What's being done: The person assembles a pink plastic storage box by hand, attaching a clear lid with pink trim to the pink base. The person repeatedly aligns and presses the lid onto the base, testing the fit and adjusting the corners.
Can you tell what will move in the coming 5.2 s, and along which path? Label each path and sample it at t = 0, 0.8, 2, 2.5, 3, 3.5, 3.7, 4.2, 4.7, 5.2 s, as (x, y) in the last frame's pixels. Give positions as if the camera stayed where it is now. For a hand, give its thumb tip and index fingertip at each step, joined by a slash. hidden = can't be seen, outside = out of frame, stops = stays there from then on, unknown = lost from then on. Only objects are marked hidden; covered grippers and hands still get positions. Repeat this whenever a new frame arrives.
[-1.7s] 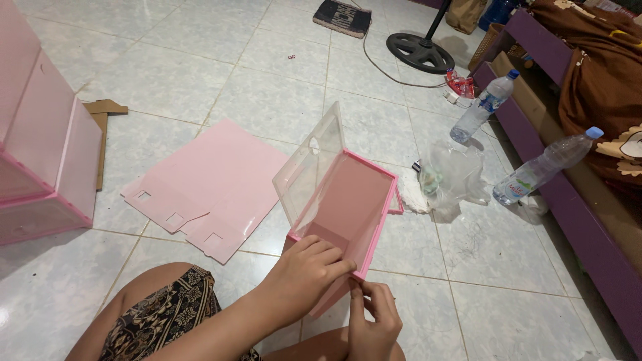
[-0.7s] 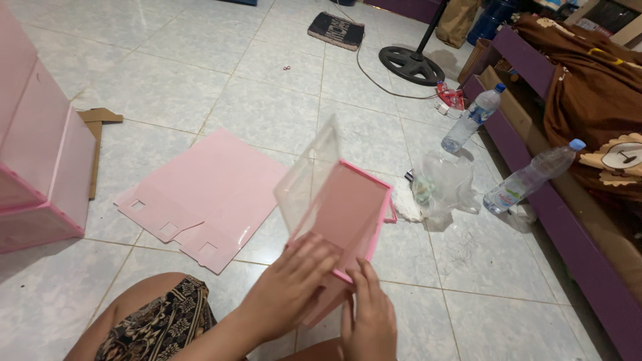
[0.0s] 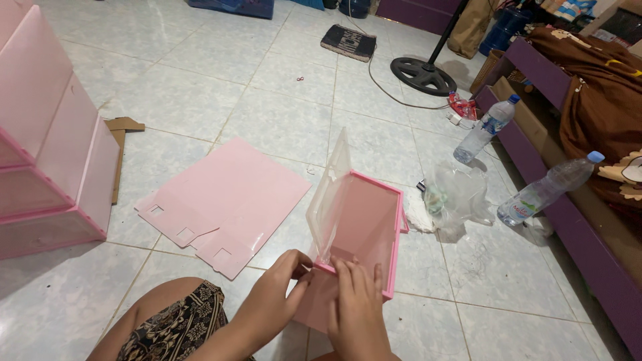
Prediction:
pink plastic storage box with clear hinged lid: (355, 241) (327, 250) (323, 245) (319, 246) (321, 245) (350, 246) (348, 248) (350, 247) (349, 252) (331, 257)
left hand: (308, 281)/(310, 270) (304, 265)/(299, 227) (337, 320)/(331, 289) (333, 309)/(325, 308) (327, 315)/(318, 310) (326, 296)/(316, 266) (329, 278)/(320, 251) (328, 325)/(336, 297) (321, 318)/(332, 285) (285, 289)/(286, 269)
right hand: (335, 310)/(337, 259) (344, 294)/(342, 282) (350, 283)/(348, 289) (337, 292)/(342, 298) (335, 293)/(337, 292) (349, 312)/(349, 276) (342, 309)/(349, 275) (344, 316)/(347, 291) (375, 321)/(370, 286) (343, 275)/(359, 247)

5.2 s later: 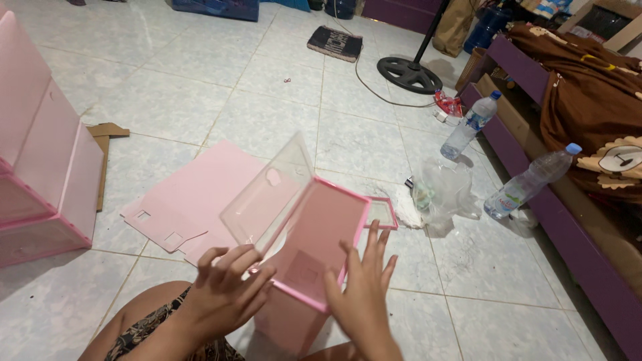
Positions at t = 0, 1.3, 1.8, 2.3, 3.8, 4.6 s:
pink plastic storage box with clear hinged lid: (315, 253) (319, 268) stops
left hand: (271, 287)/(271, 267) (276, 231)/(275, 221) (282, 229)/(282, 218) (280, 229)/(279, 226) (287, 230)/(286, 229) (262, 232)/(269, 225)
right hand: (328, 270)/(343, 242) (347, 243)/(402, 205) (354, 233)/(373, 219) (372, 225)/(372, 214) (377, 230)/(380, 215) (373, 235)/(375, 221)

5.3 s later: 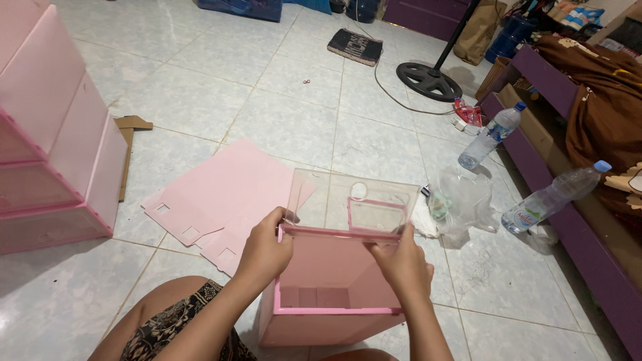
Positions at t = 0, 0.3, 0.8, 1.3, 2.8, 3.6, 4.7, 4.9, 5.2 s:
pink plastic storage box with clear hinged lid: (335, 279) (334, 281) (337, 279) (342, 280) (353, 265) (361, 261) (361, 255) (355, 257) (353, 262)
left hand: (288, 235)/(292, 222) (300, 237)/(300, 228) (313, 240)/(304, 223) (306, 251)/(282, 211) (297, 287)/(291, 258) (315, 306)/(312, 295) (321, 310)/(328, 295) (320, 308)/(328, 286) (317, 261)/(302, 222)
right hand: (363, 244)/(397, 231) (350, 247)/(405, 236) (367, 244)/(397, 225) (406, 254)/(409, 238) (332, 299)/(336, 274) (326, 313)/(332, 291) (345, 300)/(356, 282) (356, 307)/(360, 285) (361, 312)/(360, 293)

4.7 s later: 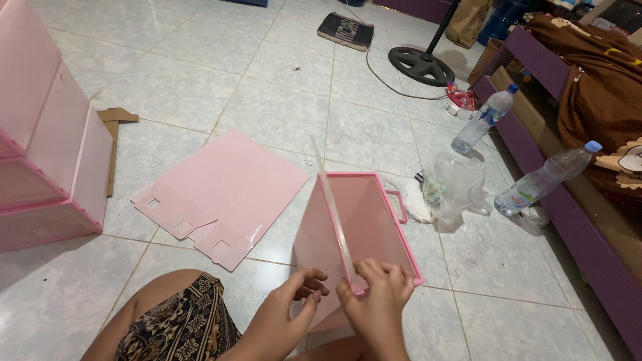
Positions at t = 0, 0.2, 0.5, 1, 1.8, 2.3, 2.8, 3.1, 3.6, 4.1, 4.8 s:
pink plastic storage box with clear hinged lid: (355, 241) (349, 243) (347, 248) (352, 241) (351, 245) (352, 252) (346, 258) (347, 255) (349, 253) (346, 255) (336, 274)
left hand: (316, 297)/(323, 281) (315, 294)/(322, 272) (310, 249)/(293, 210) (324, 199)/(292, 155) (316, 201)/(295, 183) (302, 264)/(294, 234) (288, 241)/(286, 224) (289, 242)/(284, 214) (338, 284)/(339, 253) (343, 220)/(328, 198) (323, 237)/(309, 228)
right hand: (340, 286)/(351, 268) (351, 292)/(355, 271) (356, 297)/(355, 278) (374, 276)/(433, 249) (367, 286)/(378, 261) (416, 278)/(413, 256) (416, 274)/(415, 250) (400, 286)/(416, 263) (402, 288)/(417, 268) (425, 272)/(419, 267) (420, 262)/(409, 257)

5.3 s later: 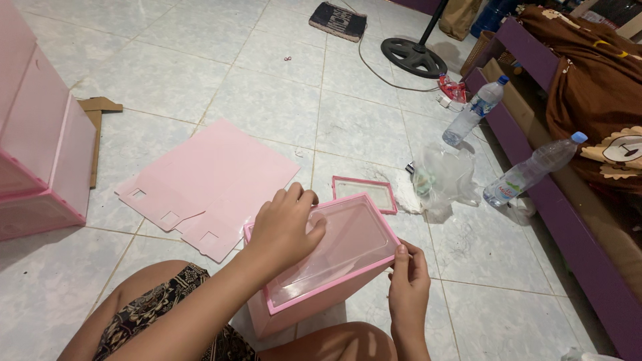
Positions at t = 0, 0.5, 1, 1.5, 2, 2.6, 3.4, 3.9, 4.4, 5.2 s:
left hand: (320, 223)/(313, 207) (344, 231)/(348, 223) (360, 213)/(363, 201) (338, 209)/(351, 193) (329, 218)/(338, 210) (319, 225)/(318, 220) (318, 221)/(314, 220) (318, 215)/(326, 209) (323, 217)/(317, 212) (324, 217)/(321, 213)
right hand: (404, 248)/(394, 245) (403, 251)/(393, 248) (401, 265)/(394, 254) (400, 269)/(396, 257) (419, 241)/(395, 245) (369, 228)/(365, 211) (354, 220)/(366, 211) (353, 216)/(367, 211) (353, 220)/(363, 215) (356, 218)/(361, 215)

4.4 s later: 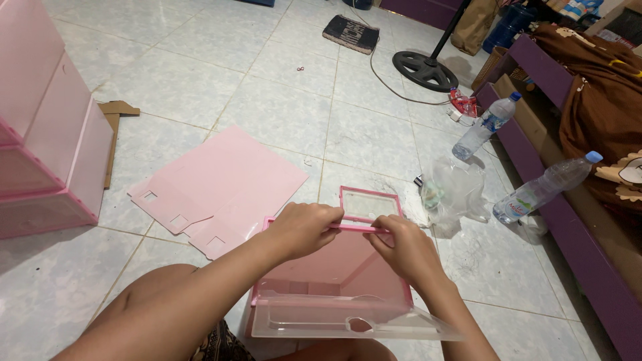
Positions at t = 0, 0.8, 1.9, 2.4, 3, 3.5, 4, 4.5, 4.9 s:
pink plastic storage box with clear hinged lid: (329, 277) (331, 274) (329, 277) (333, 273) (333, 274) (332, 276) (329, 276) (326, 277) (316, 279)
left hand: (336, 232)/(330, 226) (337, 231)/(334, 227) (348, 232)/(349, 227) (344, 230)/(347, 223) (346, 231)/(346, 225) (346, 237)/(344, 227) (359, 230)/(357, 225) (348, 222)/(348, 220) (322, 218)/(324, 215)
right hand: (367, 236)/(376, 232) (369, 234)/(374, 231) (368, 238)/(377, 236) (379, 232)/(382, 226) (385, 237)/(386, 223) (381, 239)/(381, 226) (390, 252)/(389, 245) (387, 255)/(386, 257) (375, 244)/(379, 252)

